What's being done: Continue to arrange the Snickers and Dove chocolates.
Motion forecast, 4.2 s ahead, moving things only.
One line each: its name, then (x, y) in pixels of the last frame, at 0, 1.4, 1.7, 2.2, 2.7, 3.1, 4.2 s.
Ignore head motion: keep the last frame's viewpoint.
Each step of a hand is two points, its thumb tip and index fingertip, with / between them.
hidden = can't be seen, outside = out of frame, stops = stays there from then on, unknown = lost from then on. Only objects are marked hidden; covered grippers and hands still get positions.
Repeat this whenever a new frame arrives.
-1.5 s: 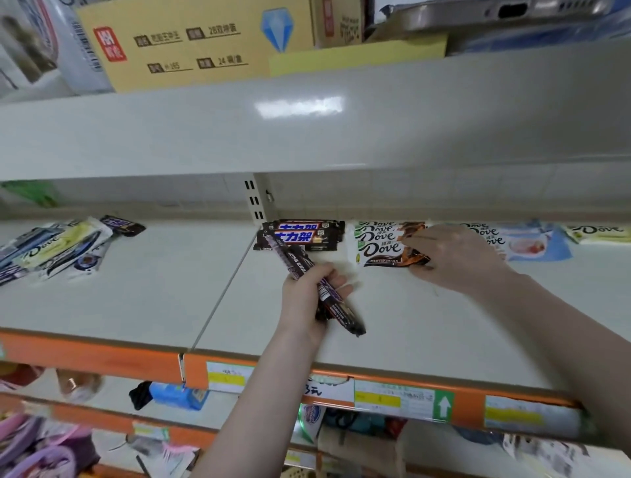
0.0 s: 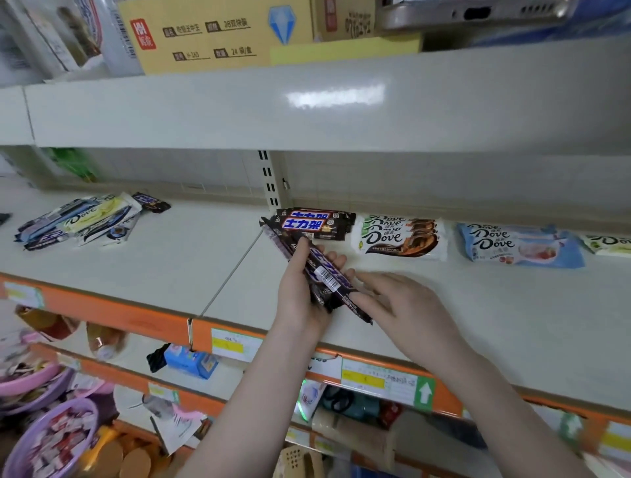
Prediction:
Snickers bar: (323, 273) (275, 248) (291, 239) (298, 234) (295, 236) (293, 235) (299, 234)
Snickers bar: (317, 294) (225, 269) (225, 270) (228, 271) (229, 271) (230, 272) (238, 280)
left hand: (309, 236)/(328, 246) (243, 254)/(244, 258) (241, 253)/(237, 256) (242, 253)/(242, 254) (244, 254)/(243, 253) (243, 255)/(244, 252) (243, 285)/(271, 284)
right hand: (350, 291)/(346, 270) (306, 263)/(301, 240) (319, 246)/(316, 232) (322, 249)/(324, 230) (294, 233)/(310, 201) (291, 232)/(307, 207) (268, 244)/(259, 227)

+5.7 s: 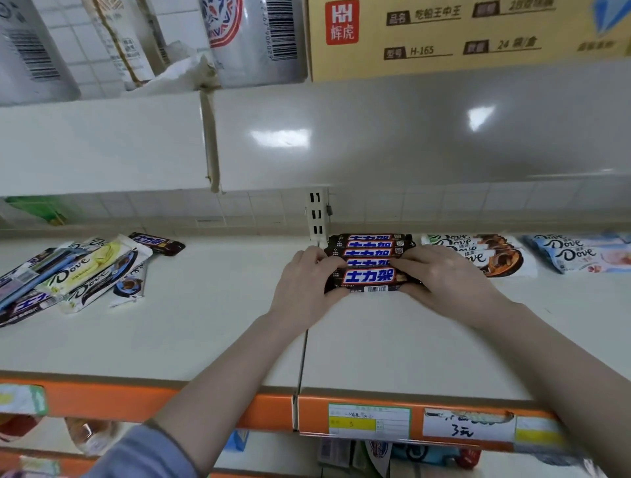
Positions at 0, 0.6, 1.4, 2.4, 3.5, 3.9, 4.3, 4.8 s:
white, brown and blue Dove bar: (129, 286) (129, 286) (129, 286) (129, 283) (142, 304) (124, 306) (107, 350) (321, 414)
white, brown and blue Dove bar: (104, 279) (104, 279) (104, 279) (116, 271) (107, 283) (42, 282) (62, 296) (247, 323)
yellow Dove bar: (85, 269) (85, 269) (85, 269) (93, 255) (82, 284) (9, 295) (26, 312) (213, 350)
left hand: (349, 287)/(342, 263) (317, 323)/(293, 294) (34, 336)/(8, 312) (112, 287)/(86, 257) (95, 306)/(85, 292) (58, 289)/(38, 279) (63, 316)/(60, 309) (260, 363)/(260, 345)
right hand: (406, 289)/(398, 265) (387, 313)/(384, 291) (123, 332)/(145, 301) (117, 285)/(144, 284) (146, 317)/(155, 310) (142, 310)/(132, 309) (130, 341)/(120, 341) (361, 402)/(358, 404)

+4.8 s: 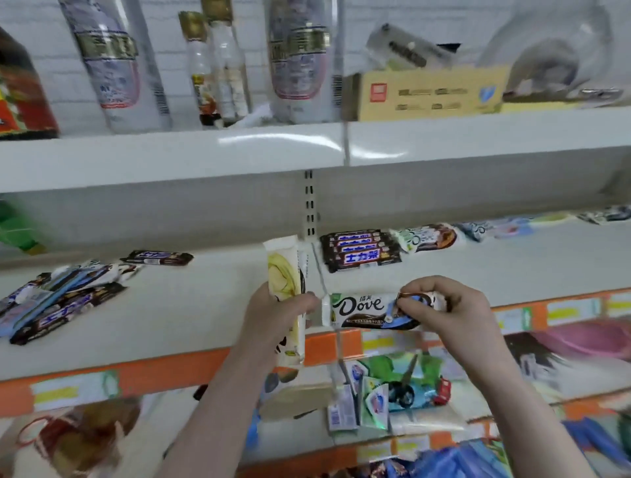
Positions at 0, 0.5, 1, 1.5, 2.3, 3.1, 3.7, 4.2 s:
white, brown and blue Dove bar: (378, 310) (540, 273) (566, 236) outside outside (623, 217) stops
white, brown and blue Dove bar: (303, 281) (466, 255) (509, 224) (622, 241) (623, 246) (626, 247) stops
yellow Dove bar: (287, 298) (462, 260) (511, 230) (623, 227) (622, 233) (626, 234) stops
left hand: (320, 303)/(315, 294) (491, 271)/(483, 253) (531, 238)/(527, 228) outside/(629, 225) (630, 233)/(624, 232) outside/(625, 234) outside/(630, 233) outside/(630, 234)
right hand: (399, 299)/(401, 295) (539, 269)/(545, 263) (569, 257)/(556, 229) outside outside/(626, 207) (625, 224)/(608, 213) (620, 222)/(606, 213) (613, 218)/(593, 207)

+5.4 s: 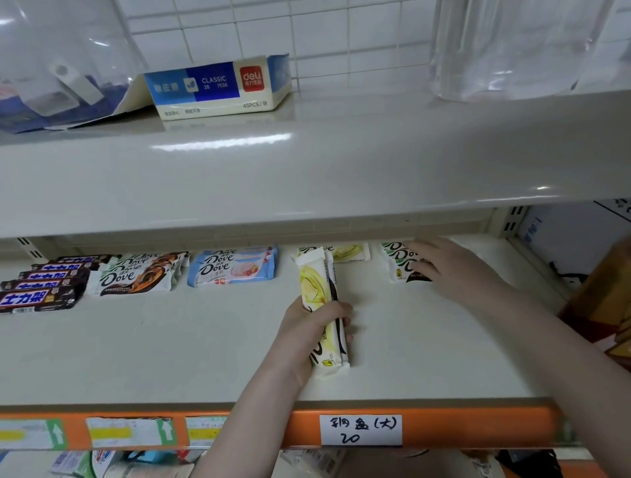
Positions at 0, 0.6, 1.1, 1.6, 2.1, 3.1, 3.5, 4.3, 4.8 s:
white, brown and blue Dove bar: (406, 267) (433, 268) stops
white, brown and blue Dove bar: (339, 320) (369, 332) (387, 319) (410, 322) (416, 318) (432, 273) (431, 274) (440, 276) (440, 276)
yellow Dove bar: (320, 310) (345, 309) (334, 320) (341, 308) (338, 305) (340, 304) (344, 305) (280, 351) (236, 310)
left hand: (351, 312)/(342, 306) (380, 333)/(382, 309) (373, 339)/(369, 315) (378, 319)/(364, 303) (375, 307)/(366, 298) (375, 305)/(354, 301) (371, 297)/(357, 299) (299, 364)/(301, 342) (214, 307)/(215, 296)
right hand: (411, 259)/(402, 241) (410, 279)/(398, 266) (418, 280)/(424, 269) (415, 340)/(404, 297) (434, 345)/(425, 305) (446, 279)/(435, 260) (447, 278)/(433, 259) (311, 302)/(306, 281) (274, 307)/(267, 292)

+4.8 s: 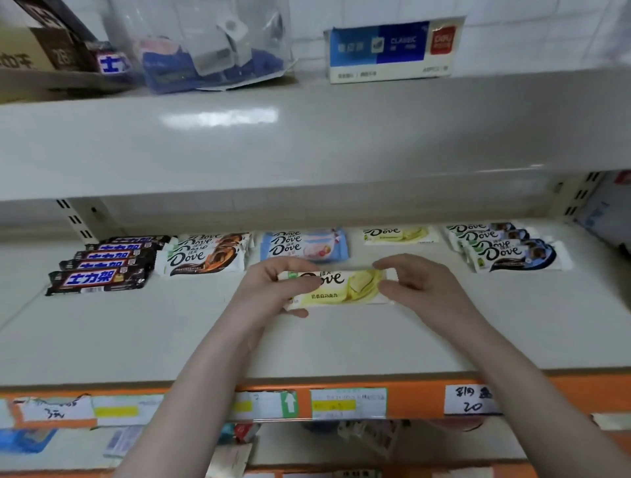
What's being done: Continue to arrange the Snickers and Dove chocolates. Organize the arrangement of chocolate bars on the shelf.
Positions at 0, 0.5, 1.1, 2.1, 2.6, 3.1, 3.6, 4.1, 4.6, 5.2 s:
yellow Dove bar: (338, 287) (376, 279) (390, 241) (399, 239) stops
left hand: (320, 283)/(321, 272) (349, 285)/(344, 265) (359, 305)/(343, 290) (319, 320)/(290, 303) outside outside outside outside outside outside
right hand: (377, 283)/(370, 269) (411, 301)/(401, 270) (411, 251)/(404, 231) (374, 308)/(368, 294) (85, 419)/(116, 373) outside outside outside outside outside

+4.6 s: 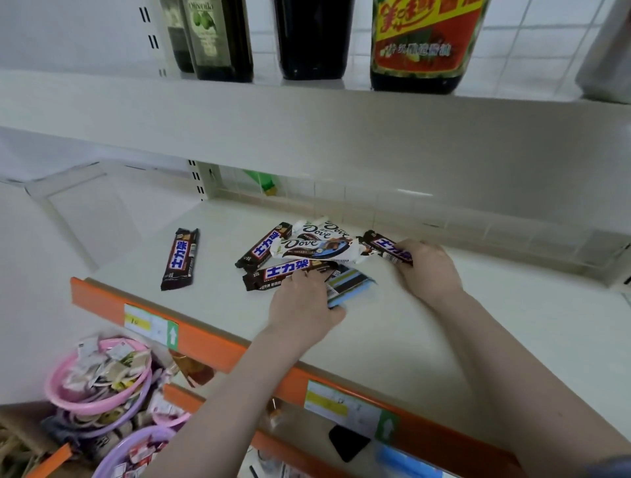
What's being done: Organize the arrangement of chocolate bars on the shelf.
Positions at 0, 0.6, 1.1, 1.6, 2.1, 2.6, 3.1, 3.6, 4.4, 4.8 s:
Snickers bar: (390, 249) (460, 316) (568, 389) outside outside outside outside outside outside hidden
Snickers bar: (340, 287) (355, 297) (446, 338) (596, 406) outside outside outside outside outside outside
light blue Dove bar: (345, 286) (375, 288) (449, 312) (621, 378) outside outside outside outside outside outside
left hand: (342, 299)/(315, 278) (381, 321)/(355, 297) (452, 356)/(452, 326) outside outside outside outside outside outside outside
right hand: (397, 257)/(398, 245) (479, 334)/(471, 316) (594, 422)/(591, 397) outside outside outside outside outside outside outside

